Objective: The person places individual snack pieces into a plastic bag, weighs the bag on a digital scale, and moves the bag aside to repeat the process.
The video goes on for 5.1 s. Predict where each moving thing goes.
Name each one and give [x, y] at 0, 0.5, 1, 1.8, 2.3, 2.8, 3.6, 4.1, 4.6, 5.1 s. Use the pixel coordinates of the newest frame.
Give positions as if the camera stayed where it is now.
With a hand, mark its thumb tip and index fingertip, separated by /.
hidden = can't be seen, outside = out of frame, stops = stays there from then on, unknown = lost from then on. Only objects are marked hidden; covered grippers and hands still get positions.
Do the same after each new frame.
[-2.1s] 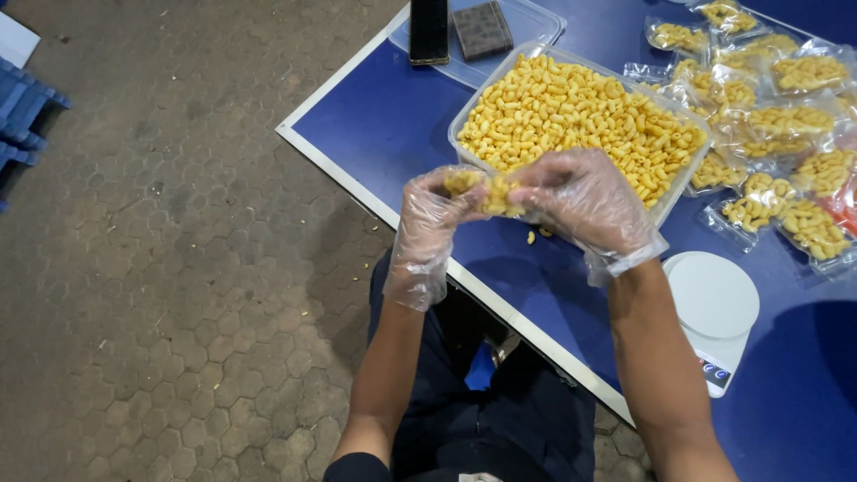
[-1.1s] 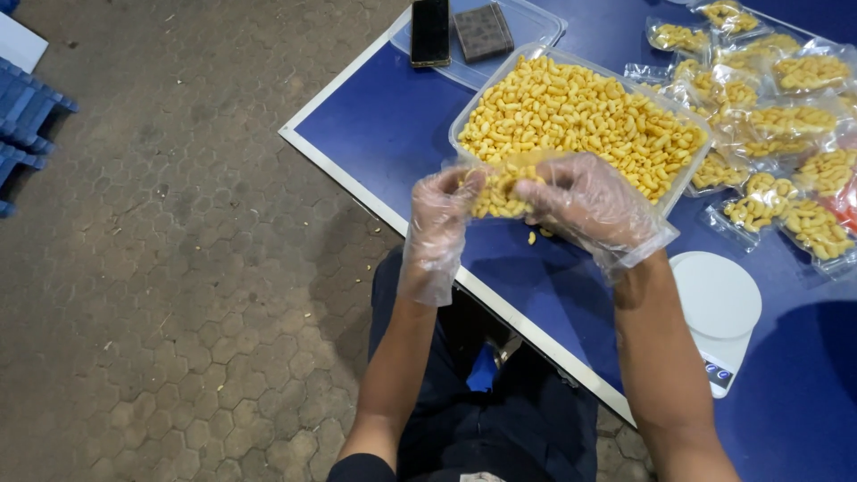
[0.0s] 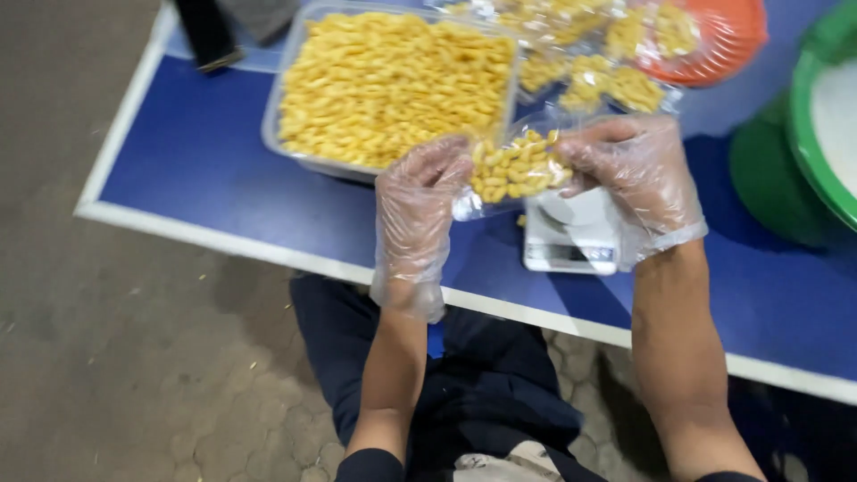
clear plastic bag filled with yellow snacks: [518, 166] [589, 183] [588, 212] [588, 212] [588, 212] [588, 212] [604, 209] [608, 206] [603, 204] [623, 201]
yellow snack piece: [521, 221] [521, 221] [521, 221] [547, 248] [524, 278] [441, 243] hidden hidden hidden hidden
yellow snack piece: [408, 215] [408, 215] [408, 215] [408, 215] [408, 215] [419, 230] hidden hidden hidden hidden
left hand: [482, 161]/[462, 140] [532, 160]/[534, 160] [466, 290]/[466, 277] [535, 259]/[539, 237] [515, 288]/[513, 275] [437, 249]/[429, 240] [436, 226]/[441, 222] [428, 230]/[433, 236] [466, 247]/[468, 249] [517, 240]/[480, 223]
right hand: [553, 150]/[566, 145] [635, 161]/[634, 177] [723, 296]/[710, 304] [719, 298]/[711, 299] [717, 299]/[710, 302] [712, 287]/[705, 295] [641, 189]/[652, 201] [649, 187]/[658, 200] [651, 177]/[654, 201] [669, 193]/[669, 206]

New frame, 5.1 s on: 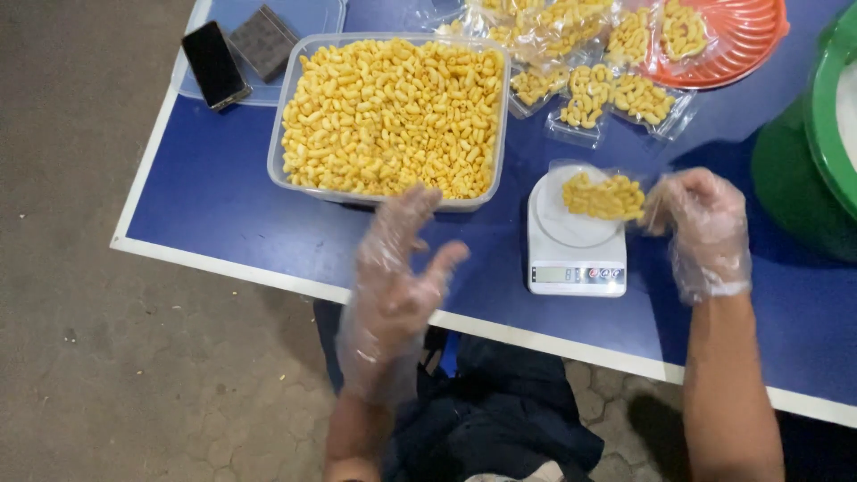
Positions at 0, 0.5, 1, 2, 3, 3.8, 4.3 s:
clear plastic bag filled with yellow snacks: [604, 197] [566, 354] [539, 302] [563, 252] [582, 182] stops
left hand: [467, 241]/[412, 226] [530, 354]/[525, 280] [543, 314]/[529, 304] [544, 244]/[533, 234] [497, 246]/[485, 208] [499, 243]/[490, 222] [499, 244]/[490, 222]
right hand: [654, 186]/[656, 199] [595, 325]/[589, 344] [552, 311]/[564, 289] [587, 249]/[597, 248] [748, 179]/[716, 142] [743, 195]/[696, 135] [740, 193]/[697, 136]

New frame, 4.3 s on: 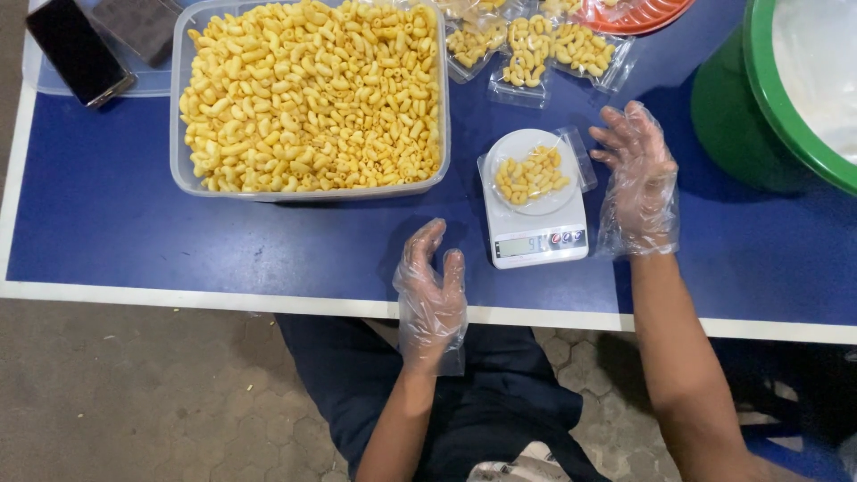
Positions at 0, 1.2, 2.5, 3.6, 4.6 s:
clear plastic bag filled with yellow snacks: [532, 174] [572, 51] [537, 81] stops
left hand: [454, 251]/[441, 226] [435, 254]/[438, 232] [512, 263]/[443, 192] [420, 356]/[387, 293] [417, 365]/[403, 319]
right hand: [682, 165]/[634, 106] [583, 61]/[580, 69] [518, 203]/[519, 191] [411, 345]/[363, 346] [433, 319]/[412, 335]

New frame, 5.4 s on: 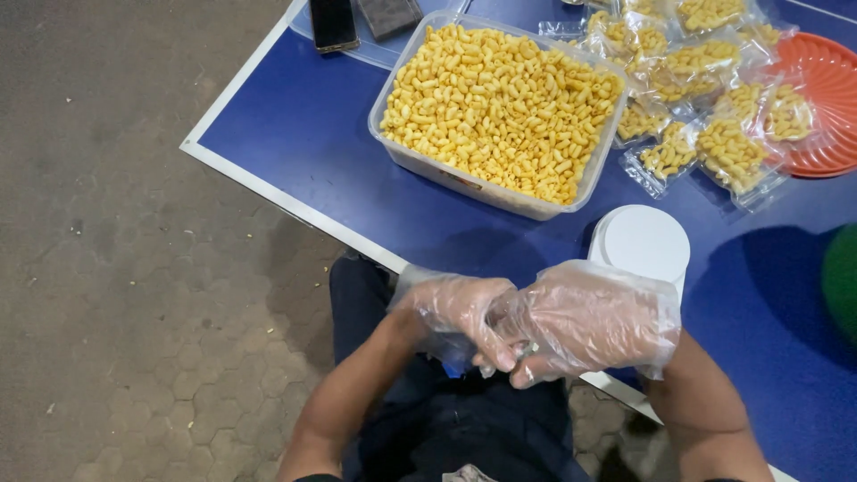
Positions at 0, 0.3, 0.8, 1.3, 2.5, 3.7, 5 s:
small clear plastic bag: [466, 348] [475, 325] [442, 371] [477, 278] [456, 287] [467, 294] [488, 256]
left hand: [522, 370]/[504, 361] [507, 294]/[489, 281] [518, 245]/[504, 247] [532, 225]/[516, 232] [531, 255]/[523, 182] [533, 220]/[515, 234] [536, 202]/[530, 197]
right hand: [520, 345]/[532, 325] [471, 339]/[476, 325] [505, 393]/[508, 370] [561, 155]/[559, 138] [501, 250]/[480, 240] [540, 143]/[540, 128] [536, 152]/[520, 154]

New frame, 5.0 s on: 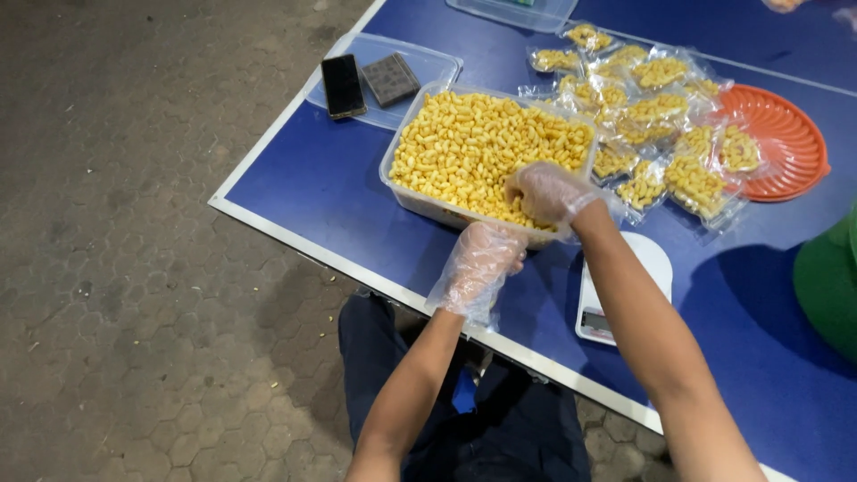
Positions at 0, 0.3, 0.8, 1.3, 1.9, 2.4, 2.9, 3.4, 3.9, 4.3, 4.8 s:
left hand: [527, 242]/[521, 238] [530, 242]/[522, 241] [530, 239]/[522, 238] [523, 239]/[516, 235] [523, 246]/[522, 225] [517, 245]/[520, 230] [522, 252]/[518, 233] [523, 249]/[519, 230] [526, 246]/[523, 235] [522, 245]/[524, 233] [503, 221]/[521, 238]
right hand: [523, 198]/[509, 201] [520, 212]/[499, 199] [524, 206]/[494, 196] [518, 212]/[495, 206] [523, 212]/[493, 194] [512, 208]/[495, 198] [515, 212]/[497, 203] [516, 208]/[506, 206] [520, 203]/[508, 203] [514, 206]/[504, 199] [508, 210]/[497, 203]

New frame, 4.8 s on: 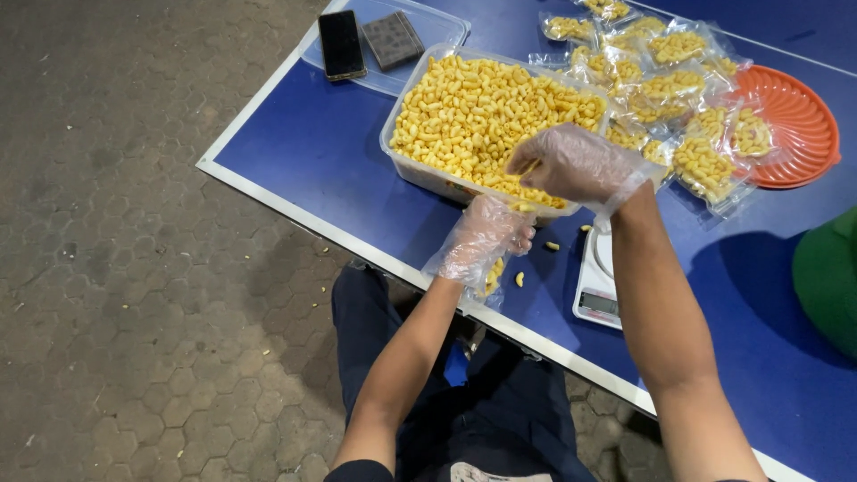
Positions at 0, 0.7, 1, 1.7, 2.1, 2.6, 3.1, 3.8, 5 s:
left hand: [511, 197]/[529, 215] [514, 206]/[526, 214] [531, 216]/[526, 207] [533, 219]/[526, 210] [533, 214]/[528, 209] [536, 219]/[532, 210] [537, 218]/[530, 210] [531, 220]/[526, 209] [539, 215]/[537, 209]
right hand: [520, 185]/[509, 178] [526, 182]/[504, 172] [525, 182]/[520, 180] [526, 188]/[517, 184] [523, 181]/[514, 178] [534, 180]/[518, 177] [531, 188]/[515, 178] [524, 184]/[512, 179] [509, 119]/[512, 137]

